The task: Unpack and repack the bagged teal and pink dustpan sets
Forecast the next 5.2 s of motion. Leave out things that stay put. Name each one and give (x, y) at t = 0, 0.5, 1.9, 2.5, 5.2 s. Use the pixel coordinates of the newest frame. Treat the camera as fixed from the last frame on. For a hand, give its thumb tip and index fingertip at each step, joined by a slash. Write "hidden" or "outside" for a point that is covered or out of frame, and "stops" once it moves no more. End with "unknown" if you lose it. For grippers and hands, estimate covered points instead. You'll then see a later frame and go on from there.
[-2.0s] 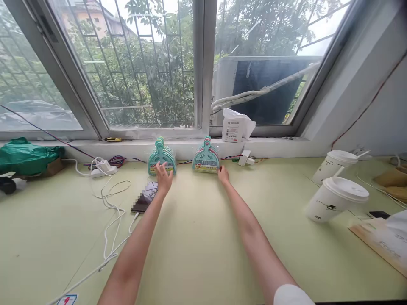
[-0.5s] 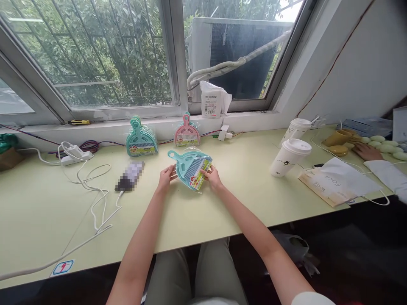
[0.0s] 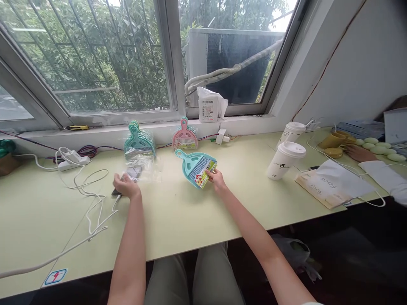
teal dustpan: (196, 168) (185, 175) (182, 180) (183, 181) (178, 170)
teal hand brush: (198, 167) (186, 175) (209, 182) (209, 179) (180, 171)
colorful paper label: (205, 174) (210, 169) (235, 174) stops
left hand: (126, 173)/(118, 171) (176, 170)/(177, 169) (170, 173)/(173, 174) (169, 176)/(171, 178) (173, 173)/(172, 168)
right hand: (205, 170)/(207, 168) (213, 164)/(208, 171) (209, 169)/(210, 171) (205, 172)/(208, 171) unknown

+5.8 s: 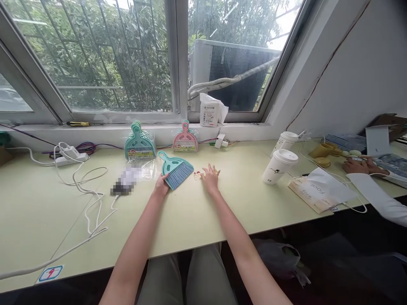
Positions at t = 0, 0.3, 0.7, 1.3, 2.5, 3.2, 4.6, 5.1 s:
teal dustpan: (175, 170) (178, 171) (186, 173) (186, 172) (190, 181) (188, 176) (195, 171) (190, 175)
teal hand brush: (176, 171) (180, 172) (186, 173) (186, 172) (190, 180) (188, 175) (195, 170) (190, 174)
colorful paper label: (204, 175) (206, 169) (190, 177) (190, 175) (195, 179) (192, 177) (199, 172) (195, 176)
clear plastic bag: (141, 171) (141, 171) (141, 171) (141, 171) (156, 172) (166, 166) (162, 164) (175, 163)
left hand: (169, 173)/(168, 168) (173, 174)/(172, 170) (182, 174)/(181, 172) (183, 178)/(178, 170) (162, 176)/(164, 173) (175, 175)/(176, 169) (160, 171)/(155, 164) (174, 171)/(171, 165)
right hand: (203, 174)/(203, 170) (206, 170)/(206, 166) (187, 180)/(187, 171) (195, 173)/(199, 167) (197, 180)/(198, 176) (194, 178)/(196, 175) (201, 174)/(203, 172) (198, 176)/(199, 174)

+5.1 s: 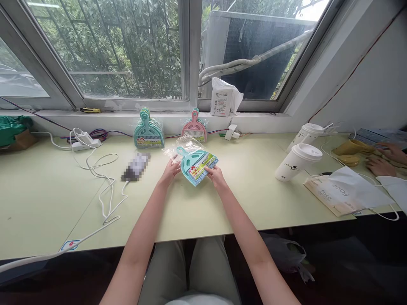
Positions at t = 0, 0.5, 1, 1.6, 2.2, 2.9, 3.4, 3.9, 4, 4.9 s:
teal dustpan: (197, 165) (200, 159) (199, 157) (201, 154) (203, 155) (190, 163) (185, 165) (199, 156) (199, 156) (195, 162)
teal hand brush: (197, 164) (200, 158) (199, 156) (202, 153) (203, 154) (191, 162) (186, 163) (200, 155) (199, 156) (195, 162)
colorful paper label: (202, 166) (205, 163) (204, 161) (205, 159) (206, 160) (197, 167) (192, 169) (204, 163) (203, 163) (197, 168)
clear plastic bag: (182, 152) (193, 153) (195, 152) (198, 149) (201, 153) (187, 161) (185, 166) (199, 158) (199, 157) (195, 162)
left hand: (181, 161)/(178, 154) (192, 164)/(195, 163) (196, 167)/(191, 159) (187, 158)/(193, 156) (192, 160)/(196, 158) (164, 156)/(183, 151) unknown
right hand: (205, 167)/(207, 164) (207, 164)/(209, 161) (205, 164)/(208, 161) (207, 163)/(210, 159) (207, 163)/(211, 159) (199, 170)/(199, 165) (195, 171)/(196, 166) (205, 165)/(208, 158) (205, 165)/(208, 158) (210, 163)/(209, 165)

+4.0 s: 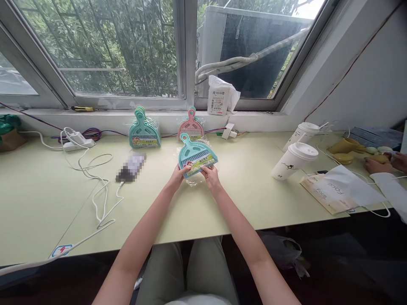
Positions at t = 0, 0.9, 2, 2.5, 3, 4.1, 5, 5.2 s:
teal dustpan: (195, 156) (191, 163) (150, 137) (140, 133) stops
teal hand brush: (196, 156) (191, 163) (150, 138) (139, 135) stops
colorful paper label: (200, 164) (194, 169) (151, 146) (141, 143) stops
clear plastic bag: (195, 158) (191, 162) (149, 136) (140, 132) stops
pink dustpan: (191, 126) (191, 126) (191, 126) (191, 126) (191, 126) (184, 140) (179, 161) (185, 164)
pink hand brush with white bristles: (191, 128) (191, 128) (191, 128) (191, 128) (191, 128) (184, 140) (179, 163) (184, 166)
colorful paper label: (195, 137) (195, 137) (195, 137) (195, 137) (195, 137) (183, 149) (189, 169) (190, 171)
clear plastic bag: (191, 125) (191, 125) (191, 125) (191, 125) (191, 125) (184, 138) (176, 161) (182, 163)
left hand: (192, 166)/(190, 159) (187, 169)/(188, 166) (142, 146)/(140, 145) (132, 144)/(126, 140) (132, 144)/(118, 136) (162, 158)/(165, 160) (172, 167)/(176, 165) (178, 170)/(183, 164)
right hand: (201, 166)/(204, 159) (207, 164)/(206, 165) (164, 145)/(165, 140) (154, 145)/(157, 133) (154, 141)/(163, 132) (193, 145)/(193, 146) (193, 169)/(193, 170) (194, 169)/(196, 170)

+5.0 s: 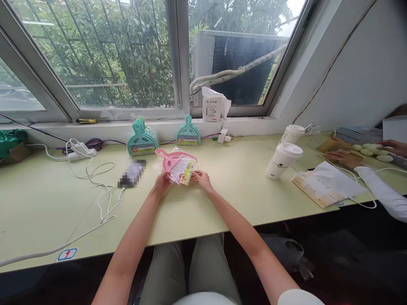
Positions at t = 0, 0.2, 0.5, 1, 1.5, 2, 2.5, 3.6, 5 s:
pink dustpan: (177, 165) (183, 167) (184, 169) (193, 163) (187, 168) (173, 166) (189, 176) (177, 174) (198, 178)
pink hand brush with white bristles: (177, 167) (182, 169) (183, 170) (194, 164) (187, 169) (174, 168) (189, 176) (209, 176) (199, 176)
colorful paper label: (187, 172) (188, 173) (190, 171) (199, 165) (191, 172) (224, 167) (233, 164) stops
clear plastic bag: (175, 165) (180, 167) (179, 169) (126, 160) (126, 171) stops
left hand: (171, 171)/(175, 169) (177, 172)/(181, 167) (171, 166)/(176, 167) (129, 166)/(114, 167) (178, 167)/(177, 163) (161, 165)/(162, 162) (184, 176)/(186, 165) (161, 170)/(164, 172) (182, 178)/(187, 177)
right hand: (191, 171)/(191, 173) (192, 172)/(194, 172) (194, 170)/(196, 171) (202, 166)/(205, 166) (194, 171)/(195, 171) (221, 164)/(218, 163) (196, 170)/(193, 169) (206, 166)/(208, 169) (190, 176)/(192, 176)

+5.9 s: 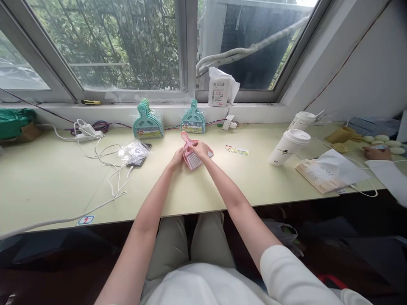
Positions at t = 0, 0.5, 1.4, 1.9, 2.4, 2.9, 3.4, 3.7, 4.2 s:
pink dustpan: (197, 153) (179, 146) (183, 145) (185, 146) (191, 144) (191, 146) (194, 150) (190, 152) (190, 153)
pink hand brush with white bristles: (192, 155) (181, 146) (184, 146) (186, 146) (192, 145) (192, 146) (195, 150) (191, 152) (191, 153)
colorful paper label: (237, 150) (233, 150) (188, 149) (190, 148) (197, 146) (197, 147) (200, 149) (196, 151) (196, 151)
clear plastic bag: (134, 153) (134, 153) (134, 153) (134, 153) (131, 153) (158, 149) (160, 150) stops
left hand: (187, 150)/(186, 146) (177, 145)/(175, 142) (181, 150)/(178, 143) (185, 152)/(180, 143) (159, 149)/(150, 142) (174, 155)/(171, 146) (169, 153)/(170, 150) (166, 152)/(167, 149) (167, 153)/(166, 148)
right hand: (189, 147)/(191, 146) (225, 149)/(227, 146) (187, 156)/(181, 150) (190, 150)/(193, 146) (197, 149)/(199, 146) (198, 149)/(199, 145) (201, 152)/(202, 148) (197, 153)/(198, 149) (198, 153)/(198, 149)

